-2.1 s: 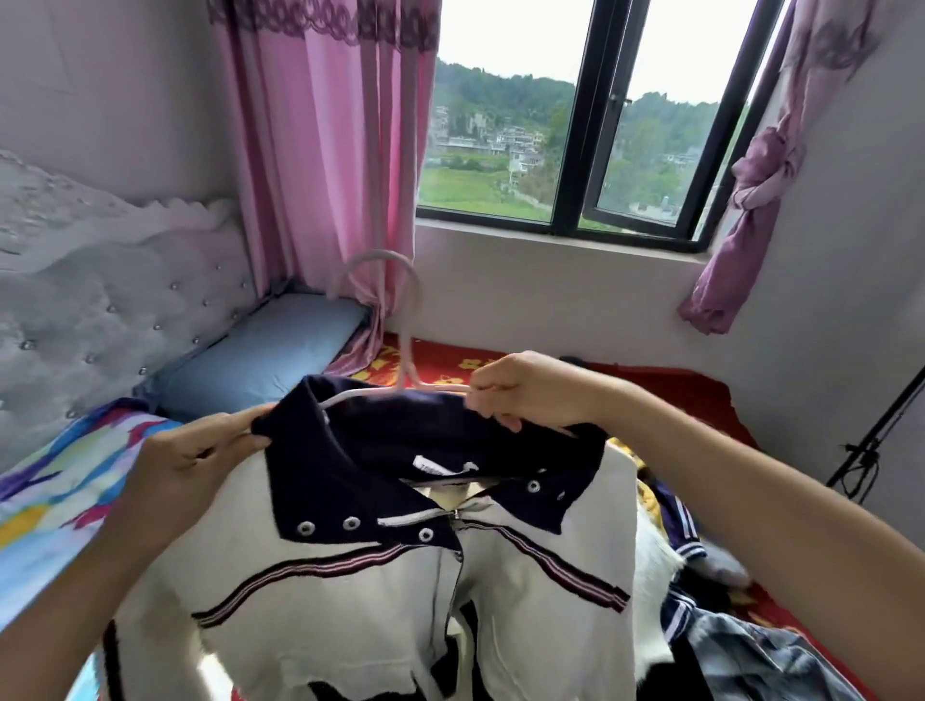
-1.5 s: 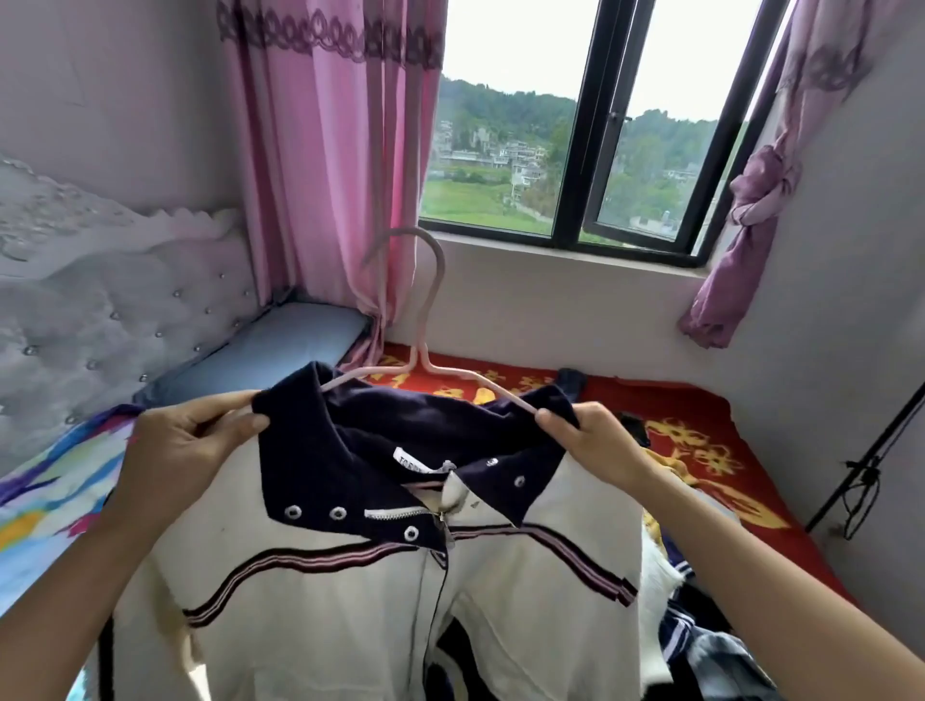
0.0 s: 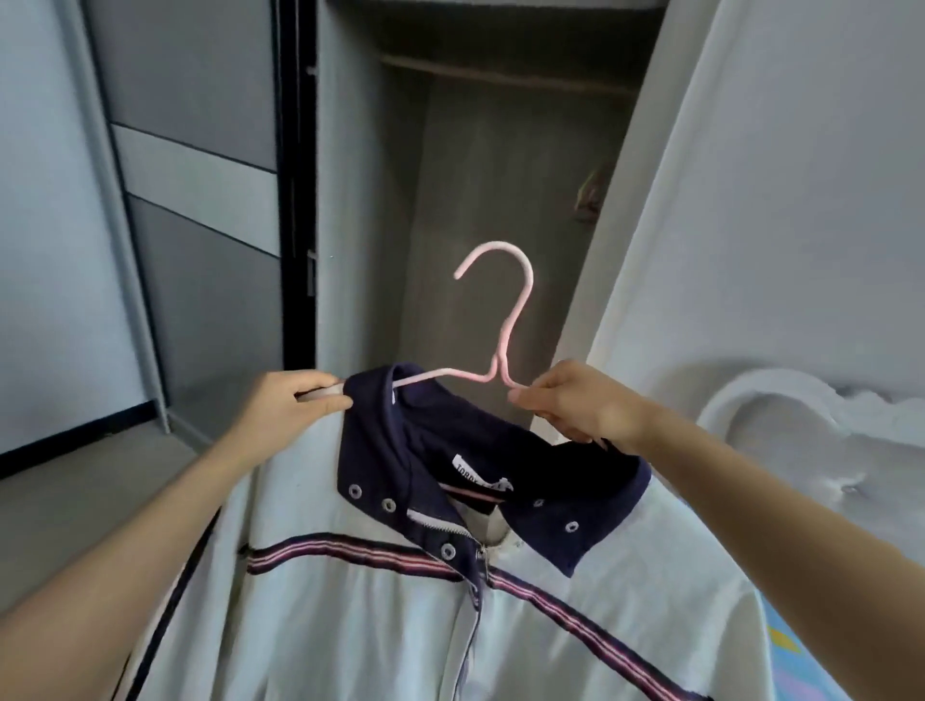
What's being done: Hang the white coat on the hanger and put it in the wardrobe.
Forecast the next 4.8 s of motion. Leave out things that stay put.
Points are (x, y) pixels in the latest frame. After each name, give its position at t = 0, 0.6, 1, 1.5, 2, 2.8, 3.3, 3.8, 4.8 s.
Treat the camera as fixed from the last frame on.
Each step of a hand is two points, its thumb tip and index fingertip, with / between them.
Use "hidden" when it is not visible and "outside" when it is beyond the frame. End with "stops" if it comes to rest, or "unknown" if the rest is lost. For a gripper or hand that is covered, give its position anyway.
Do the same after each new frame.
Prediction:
white coat with navy collar: (462, 607) (386, 394) (394, 296) (363, 213) (350, 162) (342, 185) (338, 165) (340, 174) (344, 180)
light pink hanger: (500, 364) (386, 241) (374, 182) (382, 111) (362, 70) (344, 98) (350, 70) (352, 82) (364, 92)
left hand: (346, 404)/(339, 403) (240, 311)/(243, 296) (244, 222)/(244, 204) (290, 127)/(285, 99) (309, 90)/(292, 47) (301, 82)/(293, 51) (301, 82)/(293, 52) (300, 80)/(291, 48) (403, 177)/(406, 167)
right hand: (505, 390)/(559, 407) (423, 275)/(429, 279) (406, 210)/(397, 204) (404, 135)/(400, 126) (392, 87)/(390, 81) (368, 120)/(361, 115) (379, 90)/(373, 84) (374, 102)/(368, 97) (546, 161)/(565, 152)

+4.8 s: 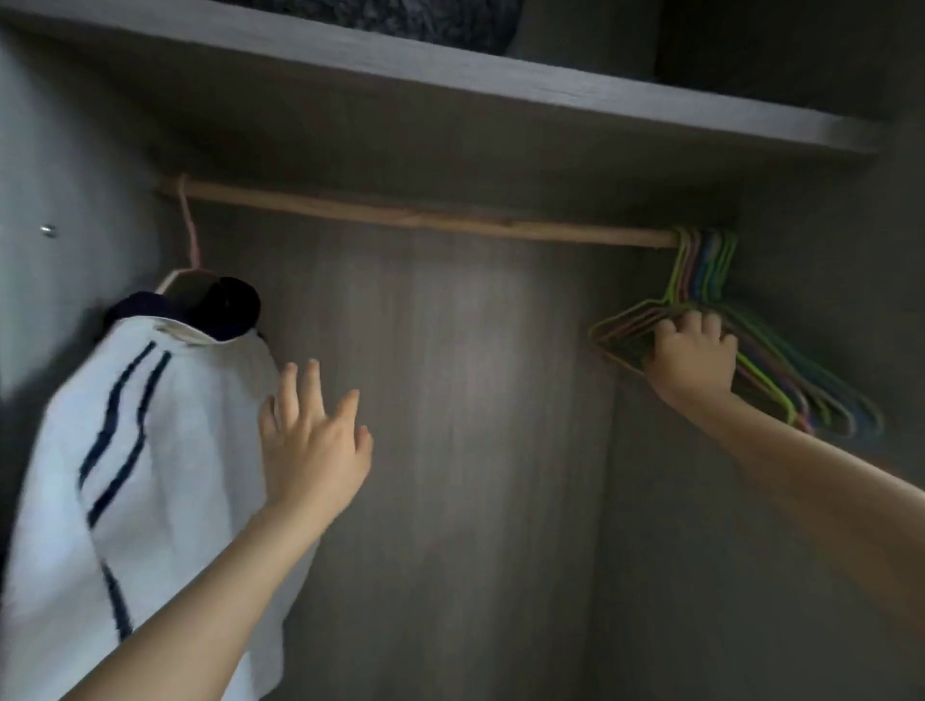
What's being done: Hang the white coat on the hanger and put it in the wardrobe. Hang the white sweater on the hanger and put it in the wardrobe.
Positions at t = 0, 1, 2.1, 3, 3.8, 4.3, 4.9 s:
lime green hanger: (671, 301) (660, 272) outside hidden hidden hidden hidden
left hand: (349, 435)/(343, 408) (426, 453)/(414, 429) outside unknown
right hand: (653, 352)/(670, 334) (754, 358)/(753, 349) unknown

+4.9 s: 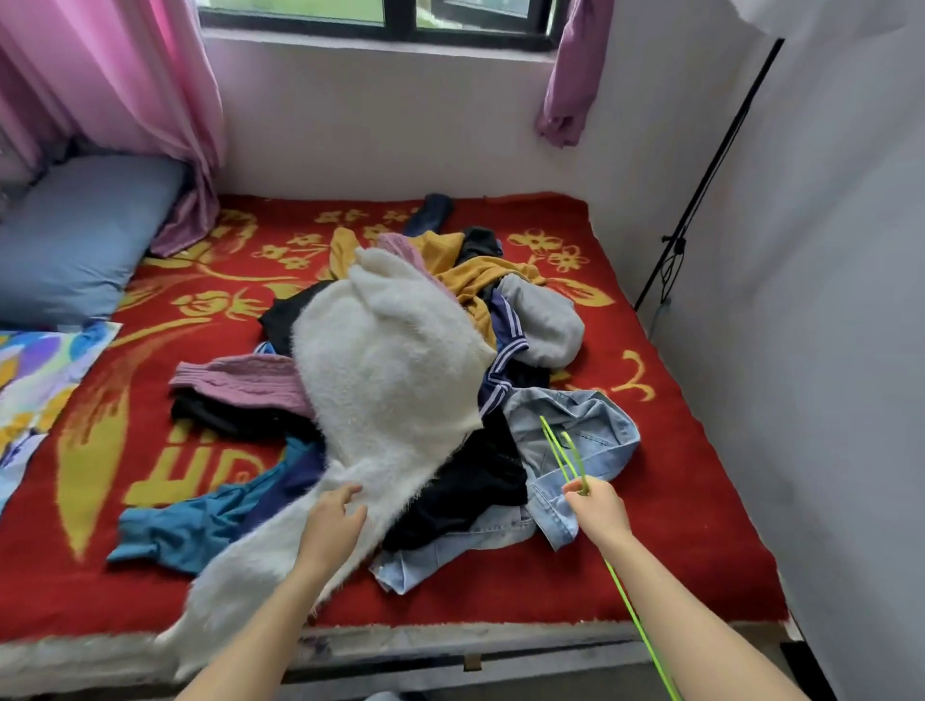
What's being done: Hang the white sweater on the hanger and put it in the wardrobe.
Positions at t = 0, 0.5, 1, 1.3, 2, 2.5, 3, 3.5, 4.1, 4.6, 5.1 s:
lime green hanger: (581, 494) (534, 449) (502, 420) (496, 420) (473, 324) outside (480, 18) (450, 91) (384, 373) (374, 352) (379, 340)
fluffy white sweater: (390, 376) (390, 376) (390, 376) (396, 370) (373, 367) (369, 310) (462, 374) (363, 317) (345, 438) (341, 452) (339, 444)
left hand: (360, 508)/(360, 486) (328, 451)/(328, 439) (337, 417)/(335, 408) (347, 422)/(345, 416) (334, 383)/(344, 373) (328, 253)/(337, 233) (436, 309)/(456, 335) (277, 211)/(225, 175) (242, 436)/(221, 446) (252, 445)/(247, 437) (259, 399)/(233, 411)
right hand: (571, 499)/(558, 495) (527, 437)/(517, 449) (470, 418)/(487, 424) (472, 424)/(479, 422) (455, 327)/(454, 334) (393, 41)/outside (467, 104)/(491, 39) (435, 130)/(442, 111) (381, 389)/(377, 376) (361, 354)/(346, 355) (364, 324)/(364, 343)

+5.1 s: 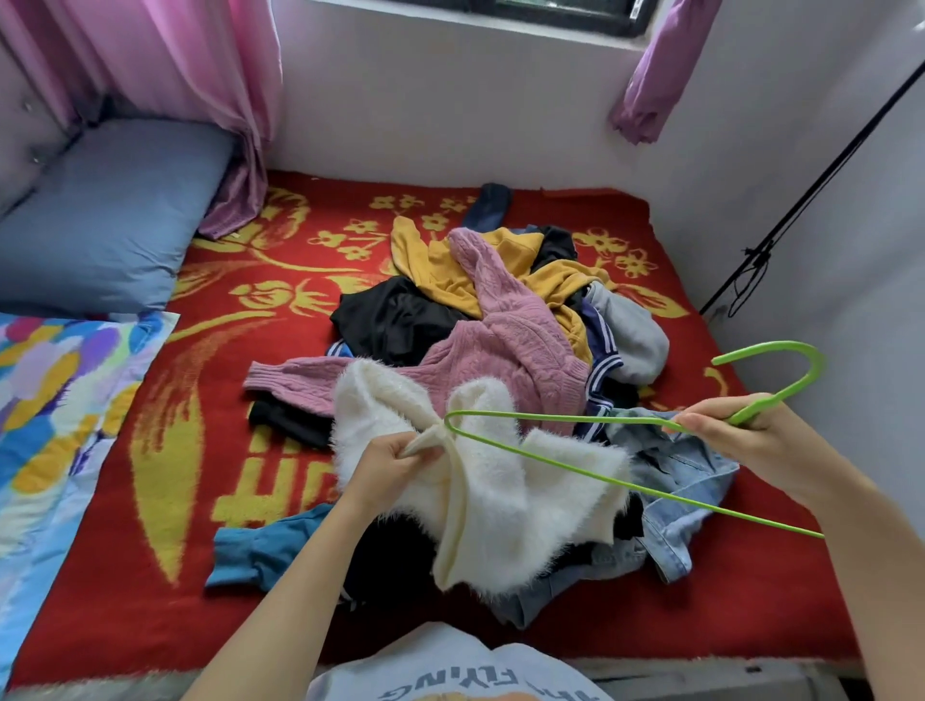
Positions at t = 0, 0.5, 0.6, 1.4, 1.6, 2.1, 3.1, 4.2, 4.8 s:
lime green hanger: (694, 431) (727, 477) (737, 479) (648, 464) (639, 443) (593, 301) (429, 290) (312, 210) (448, 222)
fluffy white sweater: (484, 484) (488, 486) (488, 486) (495, 491) (466, 443) (485, 429) (472, 424) (433, 389) (448, 397)
left hand: (439, 448)/(425, 467) (455, 450)/(447, 464) (454, 448)/(446, 464) (551, 441)/(535, 442) (620, 434)/(595, 424) (563, 295)/(543, 304) (412, 302)/(414, 282) (294, 225)/(292, 202) (440, 239)/(397, 249)
right hand: (665, 407)/(661, 428) (734, 471)/(693, 471) (700, 456)/(696, 478) (626, 448)/(627, 473) (616, 407)/(623, 437) (641, 383)/(649, 346) (684, 346)/(681, 358) (653, 321)/(650, 341) (564, 312)/(571, 262)

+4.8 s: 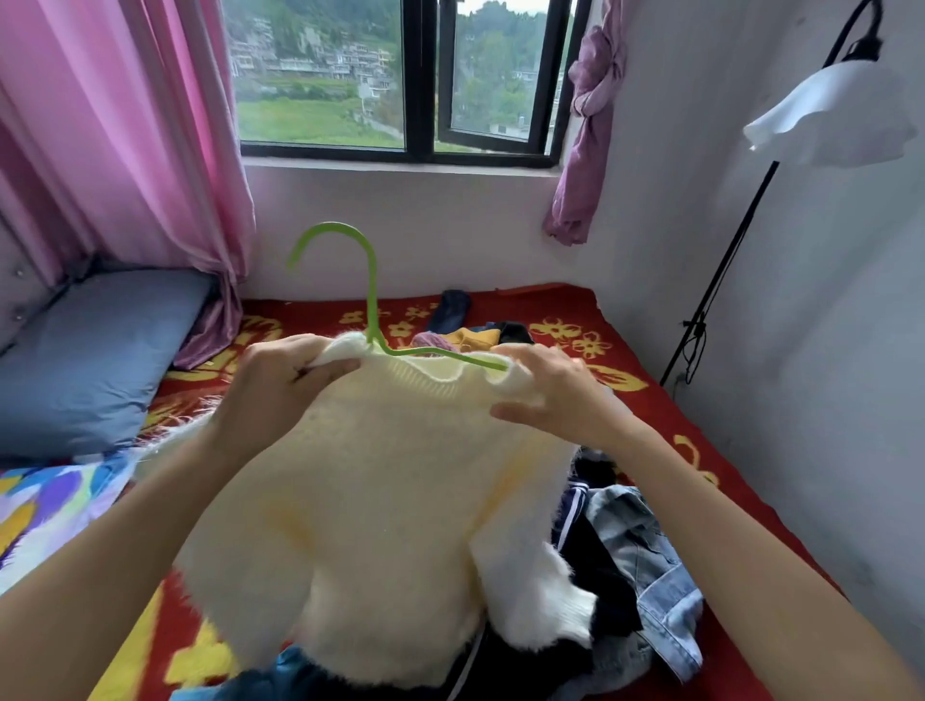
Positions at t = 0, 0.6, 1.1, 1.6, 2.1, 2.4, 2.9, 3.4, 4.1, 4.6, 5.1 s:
lime green hanger: (376, 341) (337, 342) (161, 416) outside outside outside outside outside hidden hidden hidden
fluffy white sweater: (390, 499) (373, 511) (283, 584) (54, 696) (53, 693) (106, 638) outside outside outside hidden hidden
left hand: (365, 358)/(334, 369) (285, 375)/(277, 418) (122, 455)/(45, 540) outside outside outside outside outside unknown
right hand: (490, 404)/(492, 359) (384, 317)/(445, 344) (299, 390)/(303, 360) (313, 443)/(323, 425) (254, 395)/(239, 374) (208, 386)/(186, 356) (172, 399)/(236, 376) (169, 398)/(233, 374) unknown

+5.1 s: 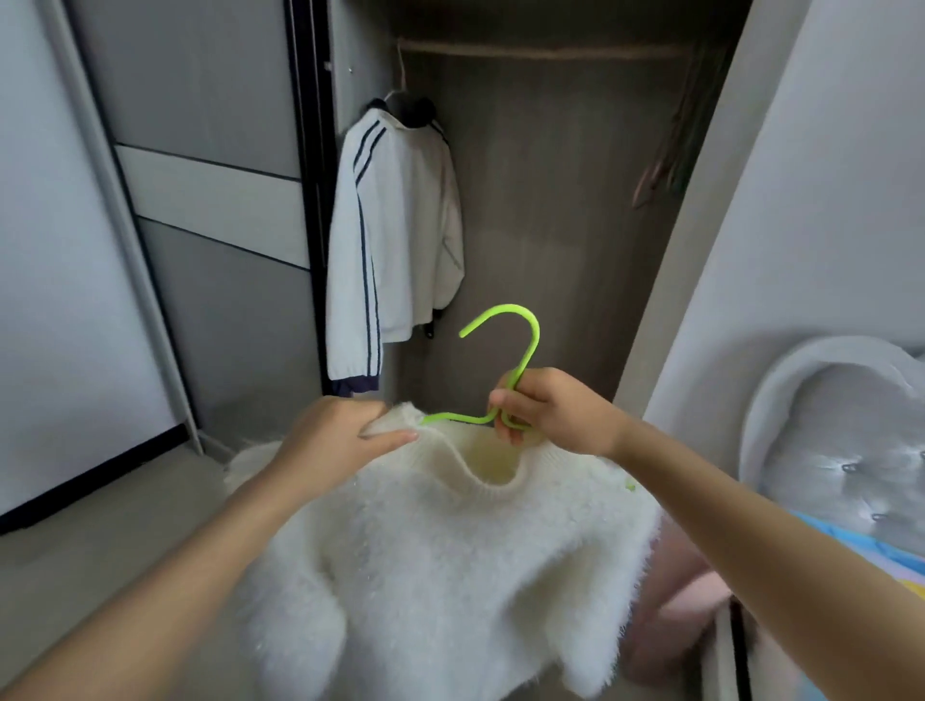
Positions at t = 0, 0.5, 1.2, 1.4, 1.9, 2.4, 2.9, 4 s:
lime green hanger: (500, 412) (450, 308) (492, 249) (486, 223) (462, 148) (447, 65) (451, 75) (414, 87)
fluffy white sweater: (441, 564) (398, 443) (484, 316) (466, 283) (416, 204) (380, 165) (388, 182) (368, 193)
left hand: (415, 435)/(347, 434) (321, 361)/(303, 306) (345, 238)/(339, 213) (350, 212)/(345, 188) (331, 129)/(326, 98) stops
right hand: (490, 391)/(501, 425) (444, 291)/(439, 307) (489, 241)/(484, 248) (483, 214)/(481, 220) (459, 151)/(463, 133) (451, 66)/(450, 61) (446, 80)/(455, 79) (427, 95)/(433, 107)

